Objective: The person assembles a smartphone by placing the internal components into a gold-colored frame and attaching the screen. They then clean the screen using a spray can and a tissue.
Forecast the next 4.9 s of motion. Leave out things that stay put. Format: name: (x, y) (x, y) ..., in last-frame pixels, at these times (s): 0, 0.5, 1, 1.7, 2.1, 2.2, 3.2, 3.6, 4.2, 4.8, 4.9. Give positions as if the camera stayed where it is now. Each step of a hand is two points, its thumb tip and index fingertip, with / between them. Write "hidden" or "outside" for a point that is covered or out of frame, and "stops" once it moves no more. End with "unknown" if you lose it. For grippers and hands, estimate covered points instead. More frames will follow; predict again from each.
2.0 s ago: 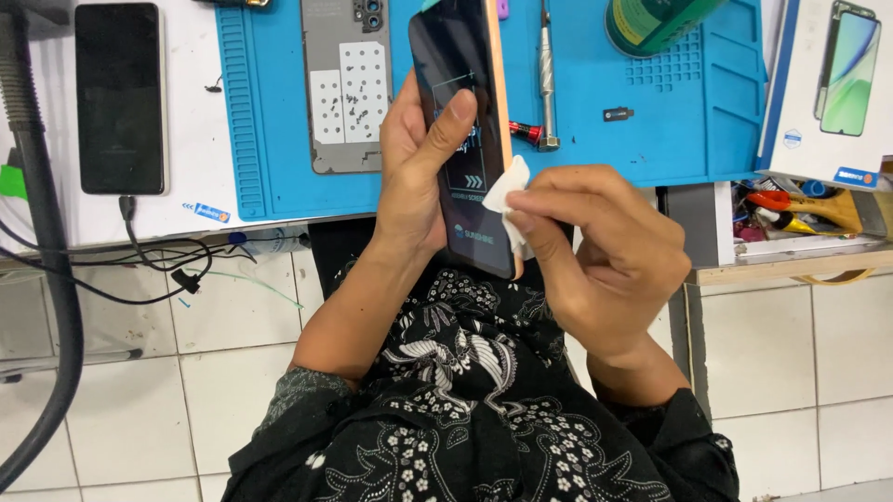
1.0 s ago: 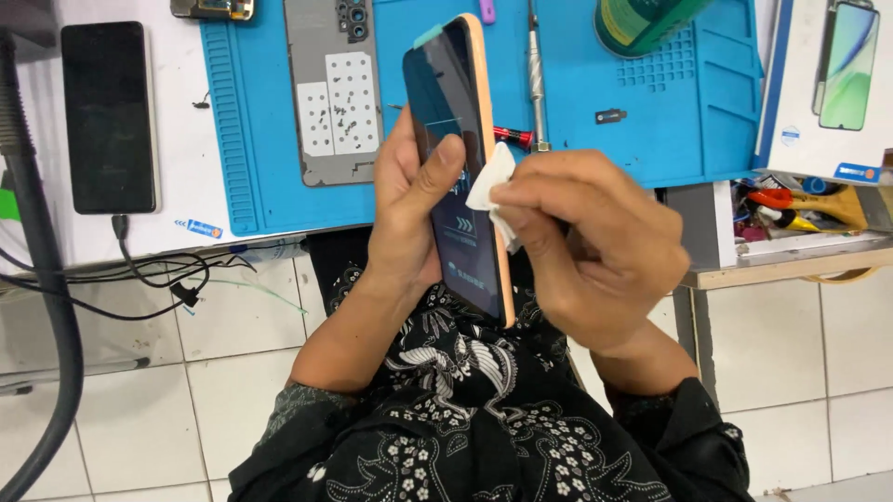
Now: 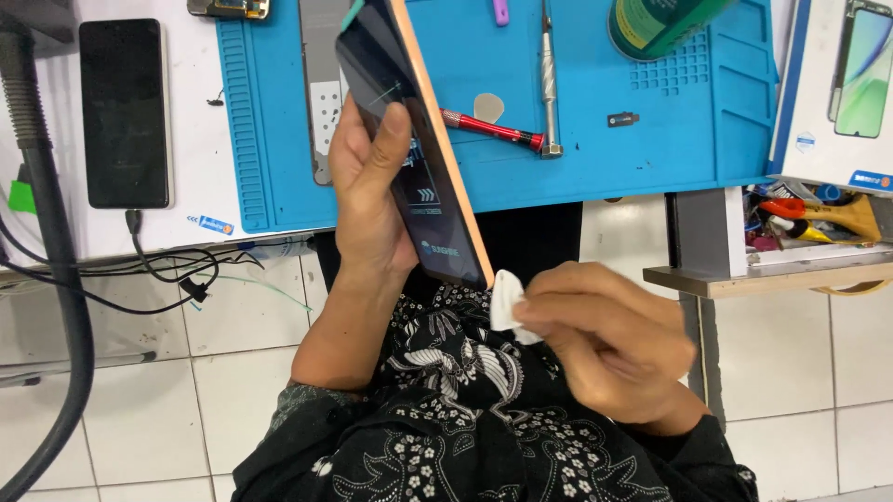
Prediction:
gold-framed smartphone: (416, 139) (418, 169) (416, 164) (400, 178) (373, 163) (360, 157) (416, 187) (458, 229) (477, 245) (491, 276) (490, 279)
white tissue: (509, 305) (513, 328) (512, 310) (493, 287) (472, 325) (505, 314) (489, 324) (502, 303) (526, 277) (566, 288) (565, 292)
left hand: (402, 110)/(407, 69) (417, 159)/(394, 80) (419, 157)/(374, 76) (417, 177)/(372, 91) (367, 144)/(328, 59) (348, 134)/(311, 48) (418, 177)/(410, 100) (465, 238)/(452, 136) (491, 273)/(456, 176) (502, 298)/(467, 250) (500, 297)/(469, 258)
right hand: (533, 301)/(525, 304) (507, 297)/(511, 284) (512, 277)/(525, 279) (501, 268)/(512, 272) (494, 300)/(503, 301) (525, 303)/(531, 299) (494, 304)/(508, 296) (513, 281)/(532, 273) (551, 251)/(569, 239) (574, 274)/(567, 256) (571, 279)/(563, 263)

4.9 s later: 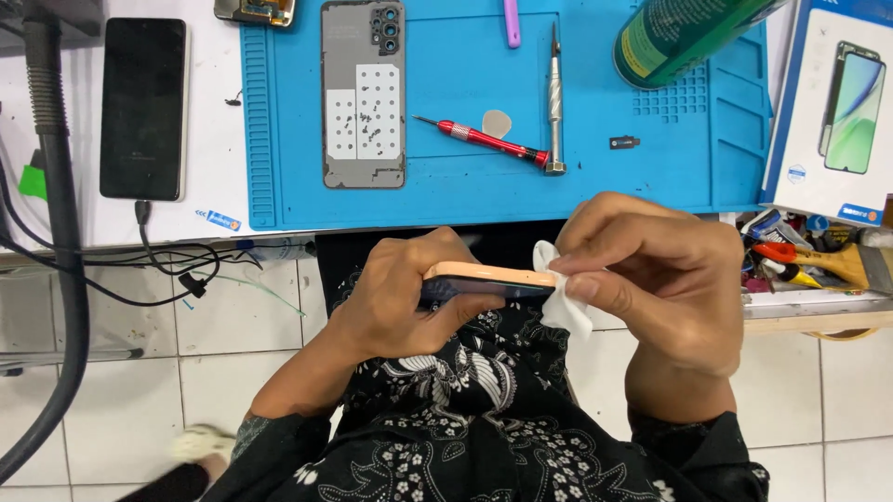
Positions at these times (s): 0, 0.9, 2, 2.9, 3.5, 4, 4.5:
gold-framed smartphone: (488, 283) (464, 282) (518, 237) (526, 184) (551, 181) (458, 105) (419, 94)
white tissue: (561, 296) (674, 232) (553, 262) (658, 158) (659, 197) (615, 220) (570, 244)
left hand: (498, 301)/(470, 261) (476, 307)/(456, 278) (503, 250)/(495, 229) (486, 230)/(484, 176) (513, 217)/(531, 69) (448, 135)/(459, 94) (432, 128)/(434, 73)
right hand: (567, 284)/(560, 269) (722, 202)/(701, 200) (566, 227)/(555, 201) (682, 122)/(661, 111) (606, 178)/(611, 188) (556, 217)/(563, 187) (566, 222)/(578, 218)

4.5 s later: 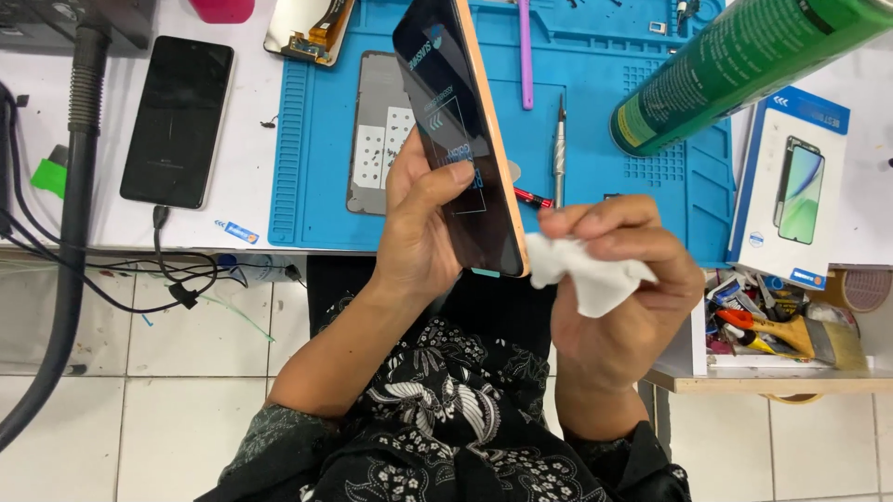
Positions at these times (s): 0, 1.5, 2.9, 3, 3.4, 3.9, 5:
gold-framed smartphone: (460, 137) (487, 171) (439, 165) (425, 162) (465, 175) (404, 152) (468, 160)
white tissue: (589, 272) (553, 338) (481, 258) (477, 285) (491, 256) (629, 219) (654, 207)
green spray can: (746, 63) (746, 63) (746, 63) (746, 63) (746, 63) (746, 63) (812, 265)
left hand: (471, 166)/(472, 121) (461, 195)/(534, 149) (464, 197)/(443, 127) (456, 192)/(441, 130) (469, 213)/(468, 152) (412, 189)/(414, 129) (448, 166)/(443, 120)
right hand: (586, 254)/(596, 251) (552, 341)/(529, 320) (505, 265)/(498, 261) (501, 279)/(493, 276) (496, 272)/(497, 263) (669, 216)/(644, 204) (892, 250)/outside

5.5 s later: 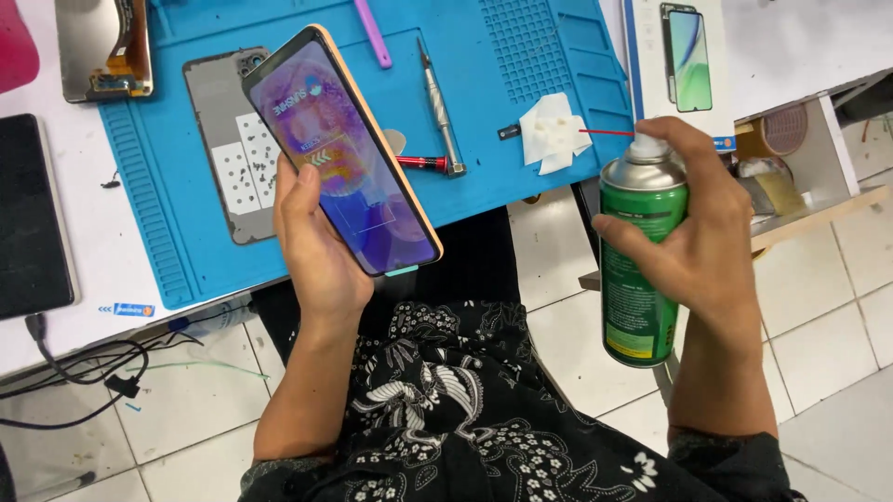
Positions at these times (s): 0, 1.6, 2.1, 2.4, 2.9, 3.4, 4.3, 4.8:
gold-framed smartphone: (343, 153) (342, 159) (343, 149) (357, 153) (333, 162) (307, 167) (316, 181) (304, 183)
white tissue: (553, 134) (553, 134) (551, 150) (494, 286) (457, 277) (460, 271) (468, 310) (461, 312)
green spray can: (642, 254) (510, 11) stops
left hand: (308, 171)/(300, 126) (326, 175)/(320, 124) (350, 172)/(344, 112) (357, 164)/(357, 110) (361, 181)/(309, 113) (335, 183)/(304, 133) (338, 205)/(319, 148) (330, 209)/(307, 151)
right hand: (602, 220)/(645, 132) (602, 75)/(588, 33) (550, 156)/(571, 163) (481, 274)/(512, 277) (448, 265)/(456, 251) (437, 269)/(453, 262) (457, 304)/(457, 302) (435, 305)/(449, 290)

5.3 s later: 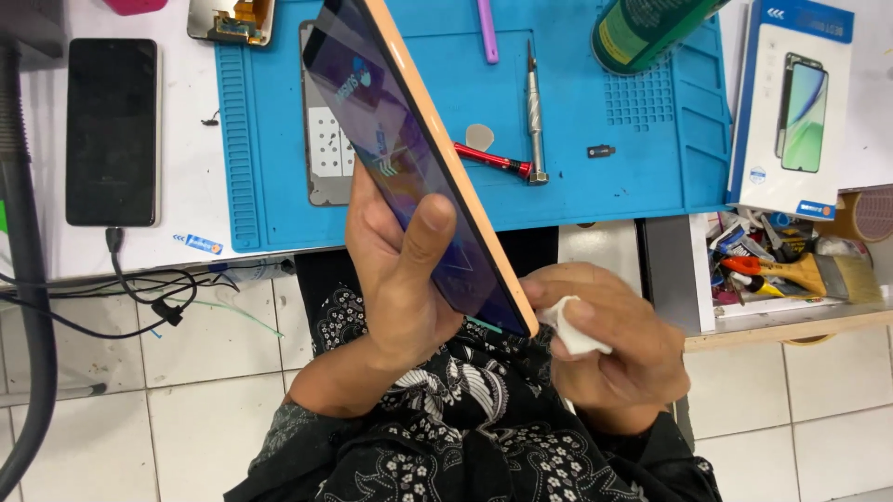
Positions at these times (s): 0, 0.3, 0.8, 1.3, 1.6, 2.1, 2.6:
gold-framed smartphone: (419, 167) (417, 144) (417, 137) (416, 146) (403, 147) (412, 162) (428, 181)
white tissue: (572, 326) (522, 284) (512, 268) (527, 286) (495, 260) (546, 264) (505, 270)
left hand: (437, 197)/(422, 128) (439, 172)/(418, 106) (441, 162)/(418, 108) (434, 167)/(392, 106) (444, 179)/(398, 120) (440, 194)/(398, 127) (459, 209)/(426, 145)
right hand: (565, 325)/(578, 307) (507, 289)/(531, 257) (508, 280)/(516, 234) (511, 260)/(533, 260) (495, 266)/(500, 223) (532, 269)/(546, 234) (507, 258)/(511, 264)

